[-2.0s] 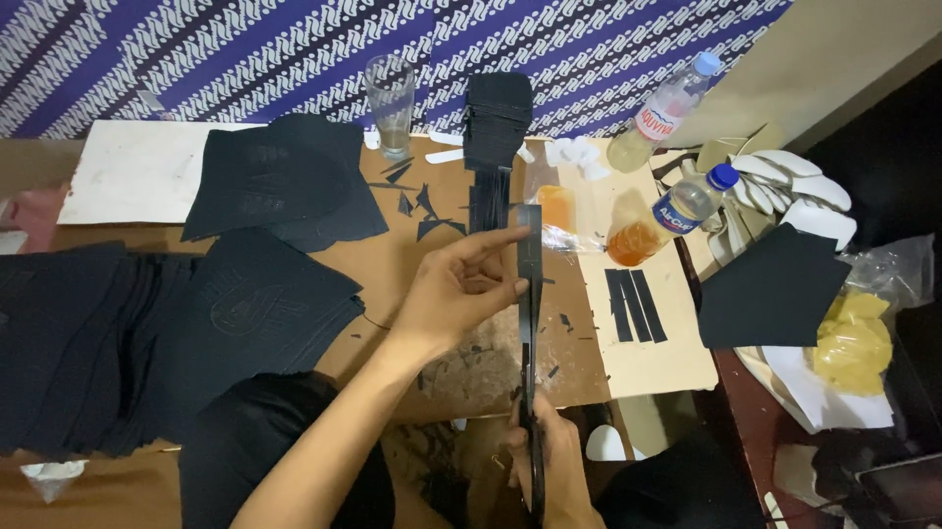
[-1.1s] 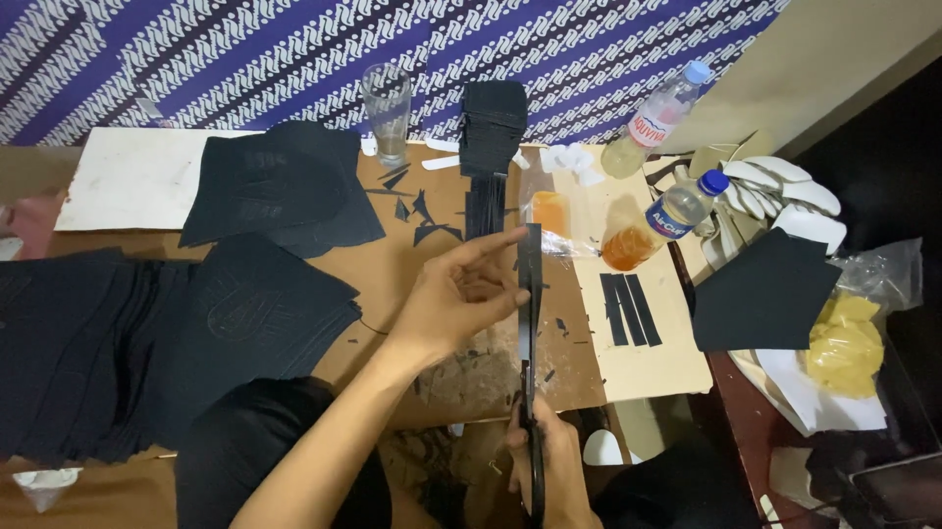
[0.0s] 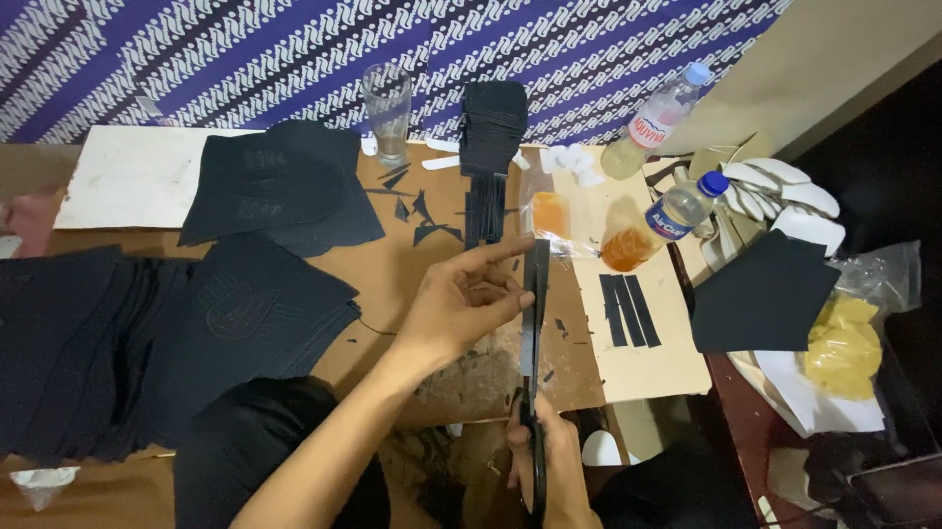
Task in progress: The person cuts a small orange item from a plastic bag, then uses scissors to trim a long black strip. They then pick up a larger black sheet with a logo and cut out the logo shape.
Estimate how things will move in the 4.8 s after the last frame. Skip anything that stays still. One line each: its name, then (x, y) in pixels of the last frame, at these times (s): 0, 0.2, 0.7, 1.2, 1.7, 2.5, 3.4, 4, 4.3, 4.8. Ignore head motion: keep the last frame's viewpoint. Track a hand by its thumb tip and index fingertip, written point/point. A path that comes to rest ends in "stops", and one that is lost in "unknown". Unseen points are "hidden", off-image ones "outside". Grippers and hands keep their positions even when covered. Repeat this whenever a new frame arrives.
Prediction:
large black scissors: (530, 389) (528, 389) (538, 390) (539, 391) (540, 391) (536, 386) (532, 336) (597, 334) (612, 330) (541, 387)
long black strip: (537, 284) (534, 284) (547, 293) (547, 294) (547, 295) (537, 295) (470, 301) (487, 405) (516, 364) (472, 323)
left hand: (526, 296)/(533, 241) (523, 293)/(530, 241) (538, 310)/(544, 258) (538, 310)/(543, 257) (537, 311)/(543, 258) (535, 308)/(540, 257) (470, 281)/(455, 203) (499, 395)/(516, 315) (510, 353)/(511, 373) (468, 320)/(469, 330)
right hand: (515, 411)/(510, 429) (511, 420)/(511, 429) (539, 376)/(521, 403) (516, 395)/(520, 429) (519, 398)/(515, 413) (524, 402)/(520, 420) (519, 372)/(542, 363) (533, 356)/(567, 347) (543, 341)/(579, 338) (527, 418)/(543, 434)

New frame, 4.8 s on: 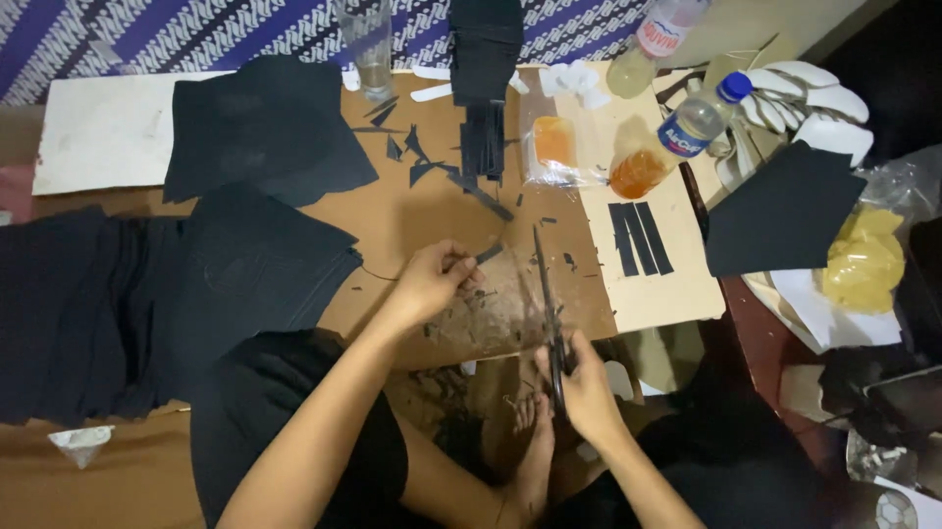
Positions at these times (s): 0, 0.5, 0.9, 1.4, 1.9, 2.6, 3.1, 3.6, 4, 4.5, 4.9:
large black scissors: (552, 320) (515, 343) (517, 338) (515, 334) (517, 336) (521, 342) (520, 344) (500, 339) (500, 339) (503, 340) (548, 305)
long black strip: (477, 260) (478, 264) (479, 276) (481, 276) (482, 278) (470, 295) (462, 256) (466, 269) (466, 269) (464, 267) (479, 274)
left hand: (473, 258)/(474, 268) (485, 253)/(493, 265) (495, 257)/(498, 270) (495, 255)/(498, 269) (495, 257)/(499, 270) (490, 266)/(493, 283) (461, 257)/(466, 266) (472, 270)/(470, 282) (471, 270)/(470, 283) (472, 269)/(470, 285) (475, 281)/(480, 274)
right hand: (539, 351)/(556, 365) (531, 351)/(513, 393) (526, 343)/(516, 385) (525, 350)/(514, 381) (529, 344)/(513, 378) (524, 367)/(508, 366) (516, 380)/(520, 382) (515, 347)/(508, 385) (515, 355)/(509, 387) (512, 368)/(499, 372) (538, 328)/(549, 343)

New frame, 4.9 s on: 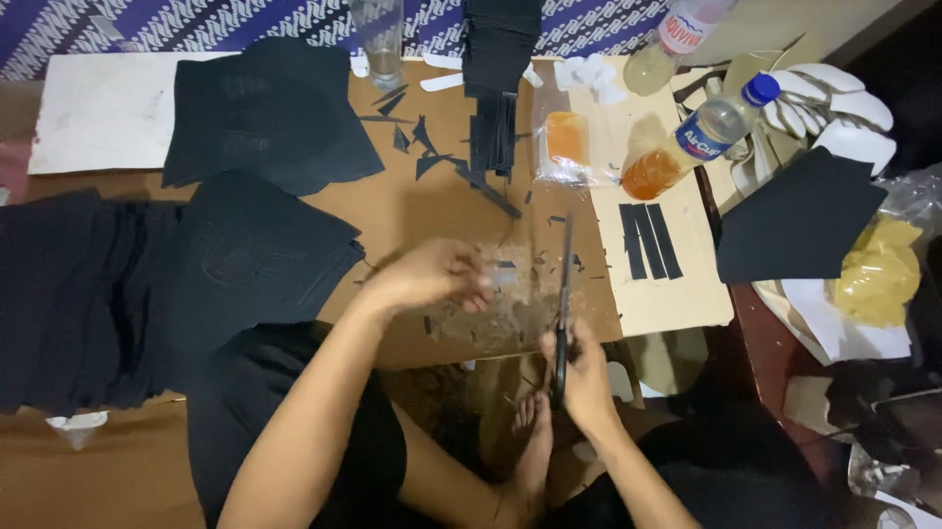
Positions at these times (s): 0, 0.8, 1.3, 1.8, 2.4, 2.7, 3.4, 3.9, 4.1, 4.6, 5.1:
large black scissors: (562, 316) (553, 324) (514, 339) (514, 339) (514, 313) (559, 286) stops
black fabric panel with logo: (253, 113) (253, 113) (253, 113) (253, 113) (253, 113) (253, 113) (253, 113) (263, 122) (265, 123) (211, 130) (428, 291)
long black strip: (486, 273) (494, 234) (488, 244) (487, 244) hidden hidden hidden hidden hidden hidden hidden
small black fabric tab: hidden hidden hidden hidden hidden hidden hidden (516, 258) (527, 268) (538, 294) (542, 325)
left hand: (482, 281)/(487, 273) (486, 236)/(492, 245) (490, 241)/(494, 247) (487, 241)/(492, 248) (431, 245)/(422, 252) (417, 266)/(418, 266) (387, 219)/(388, 227) (211, 136)/(165, 144) (192, 132)/(155, 140) (211, 160)/(195, 146) (446, 366)/(438, 291)
right hand: (545, 331)/(554, 346) (541, 342)/(528, 347) (502, 354)/(513, 373) (501, 353)/(512, 372) (500, 337)/(512, 344) (557, 320)/(585, 302) (518, 281)/(504, 259) (518, 277)/(516, 262) (529, 274)/(538, 248) (536, 291)/(538, 268) (565, 344)/(571, 310)

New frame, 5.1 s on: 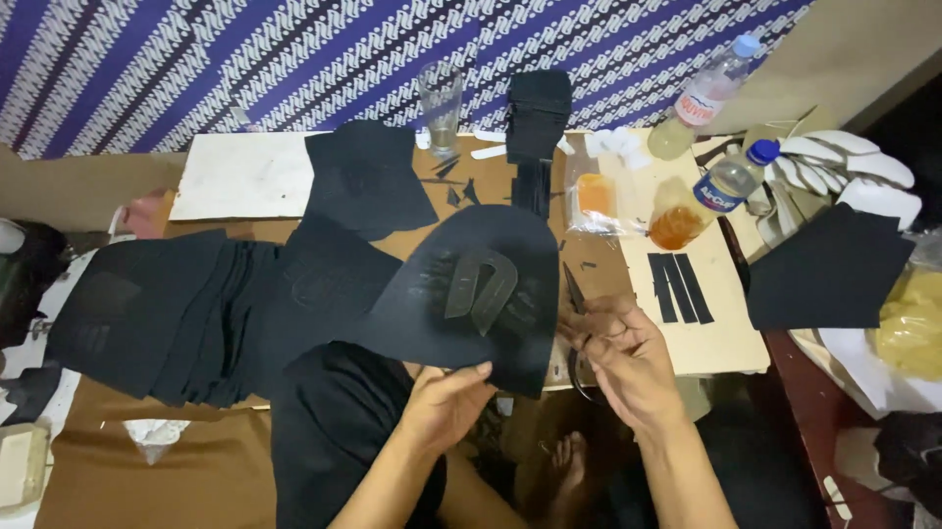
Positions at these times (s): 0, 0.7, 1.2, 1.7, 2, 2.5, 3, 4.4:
black fabric panel with logo: (474, 294) (468, 286) (486, 295) (528, 322) (516, 332) (517, 319) (483, 258) (530, 270)
small black fabric tab: (567, 326) (602, 320) (597, 326) (617, 315) (594, 322) (610, 321) (578, 338) (588, 333)
left hand: (486, 360)/(481, 302) (482, 358)/(485, 317) (497, 366)/(510, 355) (356, 349)/(461, 313) (489, 307)/(493, 308) (474, 282)/(483, 281) (482, 306)/(478, 278) (498, 301)/(509, 263)
right hand: (586, 341)/(591, 315) (609, 333)/(618, 312) (602, 334)/(606, 317) (606, 341)/(632, 313) (592, 346)/(610, 315) (618, 325)/(620, 315) (587, 344)/(605, 307) (601, 342)/(632, 303)

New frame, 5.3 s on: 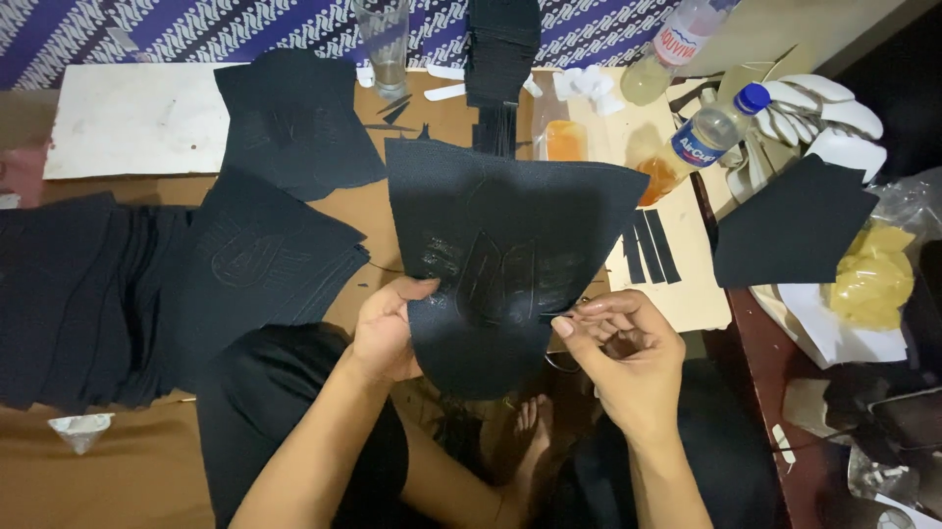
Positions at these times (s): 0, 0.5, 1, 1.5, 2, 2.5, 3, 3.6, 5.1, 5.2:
black fabric panel with logo: (500, 264) (506, 266) (508, 269) (502, 275) (487, 265) (504, 274) (503, 271) (484, 249) (427, 221) (453, 235)
left hand: (433, 287)/(462, 294) (430, 293)/(460, 300) (428, 296)/(462, 295) (455, 339)/(480, 318) (437, 306)/(459, 321) (462, 317)/(484, 307) (465, 312)/(468, 302) (445, 294)/(451, 267) (412, 239)/(411, 197) (429, 249)/(429, 203)
right hand: (561, 327)/(581, 317) (561, 324)/(583, 318) (558, 324)/(582, 321) (558, 319)/(581, 318) (652, 302)/(671, 287) (542, 318)/(580, 267) (568, 320)/(581, 292) (528, 310)/(557, 234) (577, 239)/(580, 220) (584, 254)/(590, 241)

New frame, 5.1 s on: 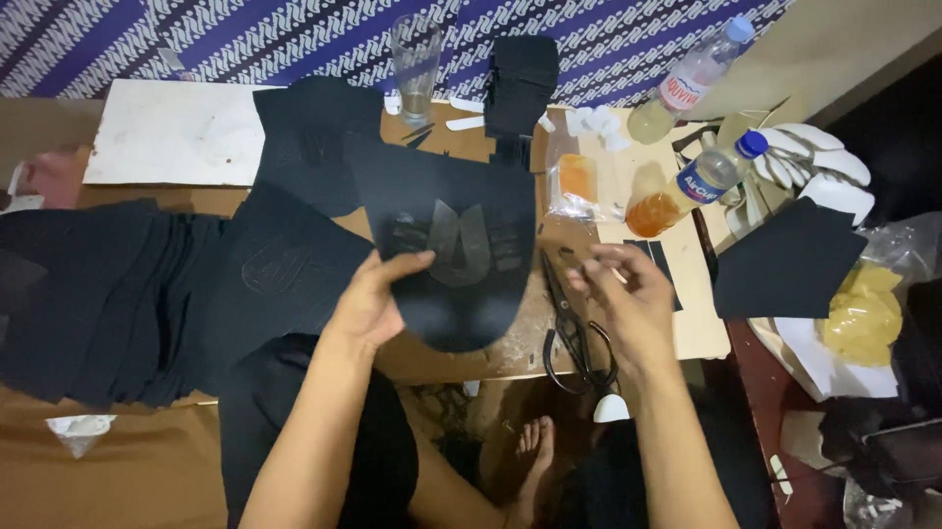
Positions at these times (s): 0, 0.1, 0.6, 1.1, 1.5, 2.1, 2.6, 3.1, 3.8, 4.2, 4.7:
black fabric panel with logo: (453, 242) (477, 256) (489, 267) (489, 268) (490, 271) (488, 272) (492, 272) (490, 281) (503, 284) (504, 280) (453, 249)
small black fabric tab: (581, 266) (590, 273) (558, 300) (544, 306) (540, 309) (538, 309) (537, 308) hidden hidden hidden hidden
left hand: (439, 258)/(439, 219) (454, 268)/(456, 226) (460, 283)/(468, 241) (465, 297)/(476, 269) (465, 299)/(474, 269) (462, 303)/(470, 273) (460, 300)/(469, 260) (458, 317)/(460, 262) (472, 320)/(475, 268) (475, 312)/(486, 282) (413, 278)/(417, 229)
right hand: (591, 265)/(593, 247) (598, 279)/(603, 267) (564, 306)/(574, 293) (555, 317)/(589, 267) (551, 315)/(593, 281) (548, 312)/(592, 285) (543, 309)/(586, 292) (548, 313)/(609, 256) (536, 312)/(560, 268) (529, 323)/(546, 299) (537, 292)/(572, 220)

